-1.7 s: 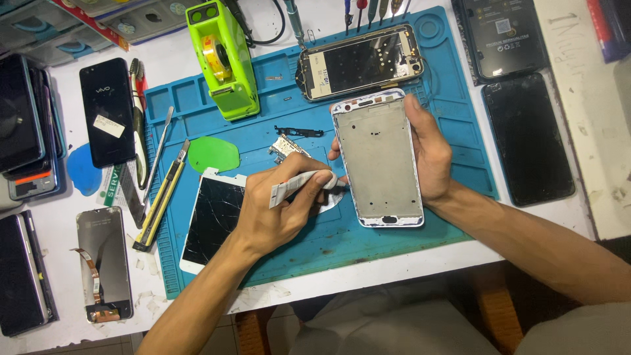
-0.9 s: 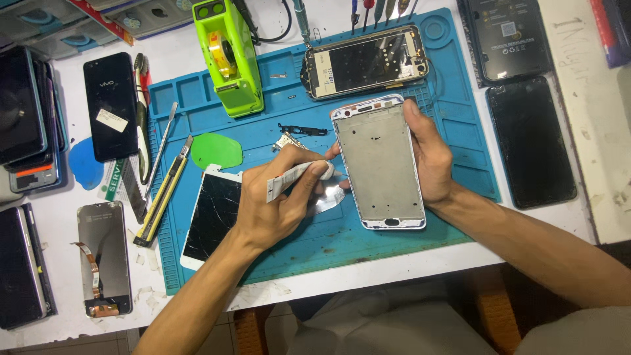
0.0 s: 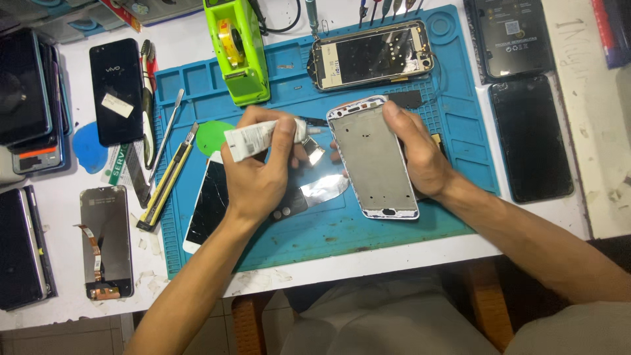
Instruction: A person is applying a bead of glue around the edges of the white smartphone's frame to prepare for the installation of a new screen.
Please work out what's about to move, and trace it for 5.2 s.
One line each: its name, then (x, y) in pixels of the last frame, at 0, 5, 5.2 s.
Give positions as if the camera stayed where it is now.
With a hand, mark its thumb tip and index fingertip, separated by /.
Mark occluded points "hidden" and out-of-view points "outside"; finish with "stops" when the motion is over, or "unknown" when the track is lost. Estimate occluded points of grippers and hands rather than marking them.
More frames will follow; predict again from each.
white glue tube: (266, 137) (275, 138) (286, 143)
left hand: (292, 125)/(294, 133) (299, 131)/(297, 129) (312, 134)/(311, 139)

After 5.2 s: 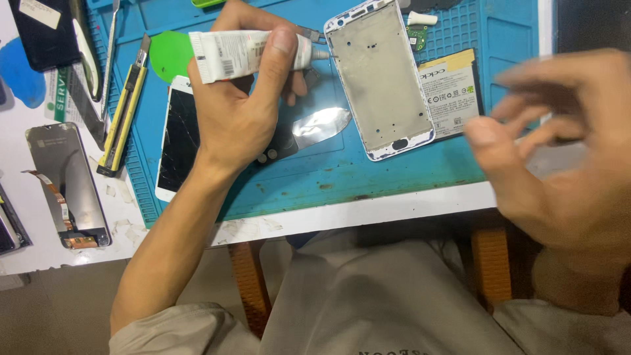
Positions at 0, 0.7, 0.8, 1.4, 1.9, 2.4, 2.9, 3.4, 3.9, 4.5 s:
white smartphone frame: (380, 79) (378, 73) (381, 61) (345, 34) outside outside outside outside outside outside
white glue tube: (251, 53) (251, 51) (251, 48) (241, 54) (227, 59) (275, 83) (289, 88) stops
left hand: (288, 37)/(290, 47) (294, 38)/(299, 57) (293, 39)/(300, 56) (281, 49)/(292, 59) (275, 47)/(288, 48) (319, 78)/(322, 76) (329, 82)/(337, 80) (326, 80)/(333, 84) stops
right hand: (479, 127)/(512, 76) (410, 64)/(417, 53) (413, 61)/(422, 36) (357, 87)/(349, 3) (401, 13)/outside (417, 1)/outside (412, 7)/outside (412, 7)/outside (409, 10)/outside (411, 4)/outside

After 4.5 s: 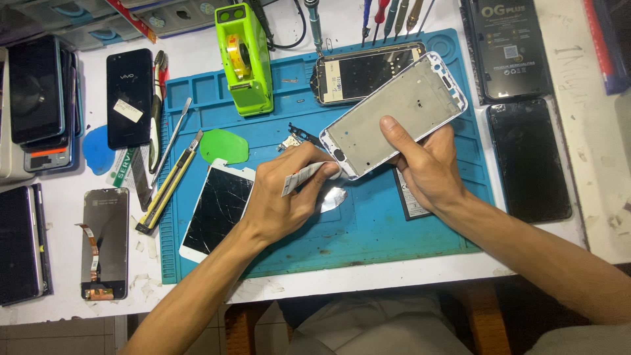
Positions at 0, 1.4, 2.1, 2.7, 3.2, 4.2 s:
white glue tube: (309, 175) (302, 170) (302, 171) (293, 163) (281, 156) (294, 163)
left hand: (336, 169)/(337, 172) (330, 163)/(332, 168) (330, 163)/(333, 169) (318, 151)/(320, 157) (306, 144)/(306, 151) (319, 153)/(320, 160)

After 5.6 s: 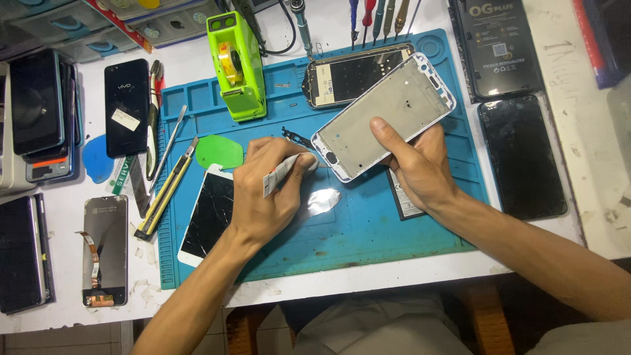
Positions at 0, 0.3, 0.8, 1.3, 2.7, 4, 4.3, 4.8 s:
white smartphone frame: (384, 117) (384, 118) (384, 117) (382, 118) (330, 182) (350, 149) stops
white glue tube: (286, 170) (292, 175) (287, 170) (246, 149) (225, 140) (251, 152) stops
left hand: (311, 159)/(312, 165) (320, 165)/(320, 172) (314, 160)/(314, 167) (271, 133)/(282, 139) (242, 131)/(248, 137) (277, 140)/(275, 145) (273, 139)/(272, 145) (270, 139)/(269, 145)
right hand: (381, 127)/(384, 101) (381, 125)/(382, 104) (381, 126)/(383, 103) (382, 124)/(380, 104) (351, 163)/(305, 167) (391, 128)/(326, 136) (389, 132)/(326, 140) (387, 134)/(324, 140)

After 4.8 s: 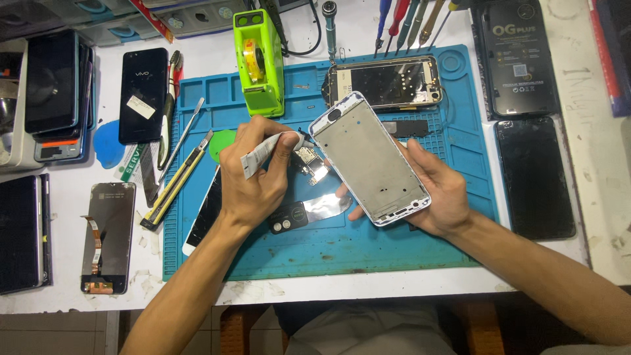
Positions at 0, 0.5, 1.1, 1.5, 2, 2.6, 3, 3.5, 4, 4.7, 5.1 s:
white glue tube: (267, 150) (265, 150) (260, 147) (260, 148) (284, 160) (280, 159) (287, 165) (286, 163) (298, 171) (311, 183) (315, 188)
left hand: (293, 139)/(290, 145) (291, 139)/(288, 145) (285, 133)/(282, 139) (286, 135)/(282, 143) (310, 152)/(307, 159) (306, 147)/(301, 156) (311, 154)/(309, 163) (311, 153)/(306, 159) (324, 163)/(319, 170) (338, 175)/(331, 180) (340, 180)/(337, 187)
right hand: (411, 145)/(345, 145) (411, 146)/(346, 146) (409, 150)/(347, 145) (411, 149)/(347, 145) (414, 147)/(348, 141) (413, 148)/(350, 137) (413, 148)/(350, 138) (411, 148)/(351, 138) (413, 147)/(352, 134) (413, 149)/(363, 128) (414, 150)/(365, 125)

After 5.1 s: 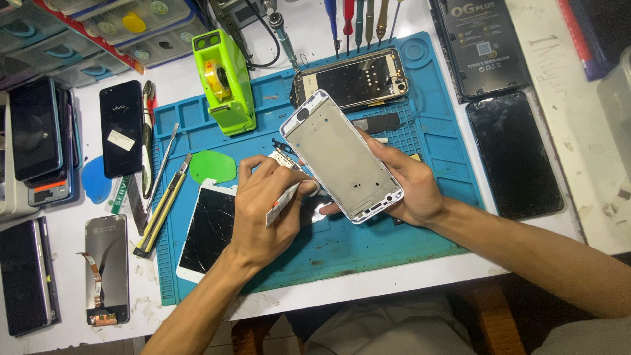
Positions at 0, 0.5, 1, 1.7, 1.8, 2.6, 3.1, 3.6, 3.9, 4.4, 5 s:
white smartphone frame: (341, 157) (343, 155) (344, 154) (346, 150) (344, 150) (343, 151) (338, 162) (347, 197) (342, 198) (350, 216) (357, 223)
white glue tube: (285, 198) (294, 204) (304, 212) (312, 221) (312, 223) (296, 207) (255, 175) (198, 147) (205, 149) (242, 160) (264, 167)
left hand: (308, 186)/(307, 194) (318, 193)/(315, 198) (328, 200)/(328, 206) (337, 206)/(332, 216) (335, 205)/(333, 216) (318, 193)/(317, 198) (277, 160)/(278, 167) (213, 130)/(229, 138) (222, 133)/(238, 142) (268, 158)/(271, 149) (288, 164)/(294, 159)
right hand: (374, 147)/(328, 128) (373, 146)/(332, 128) (373, 152)/(337, 126) (371, 140)/(325, 131) (370, 141)/(325, 127) (375, 146)/(335, 123) (368, 144)/(317, 136) (354, 171)/(331, 178) (350, 188)/(337, 168) (361, 202)/(393, 228) (315, 179)/(306, 180)

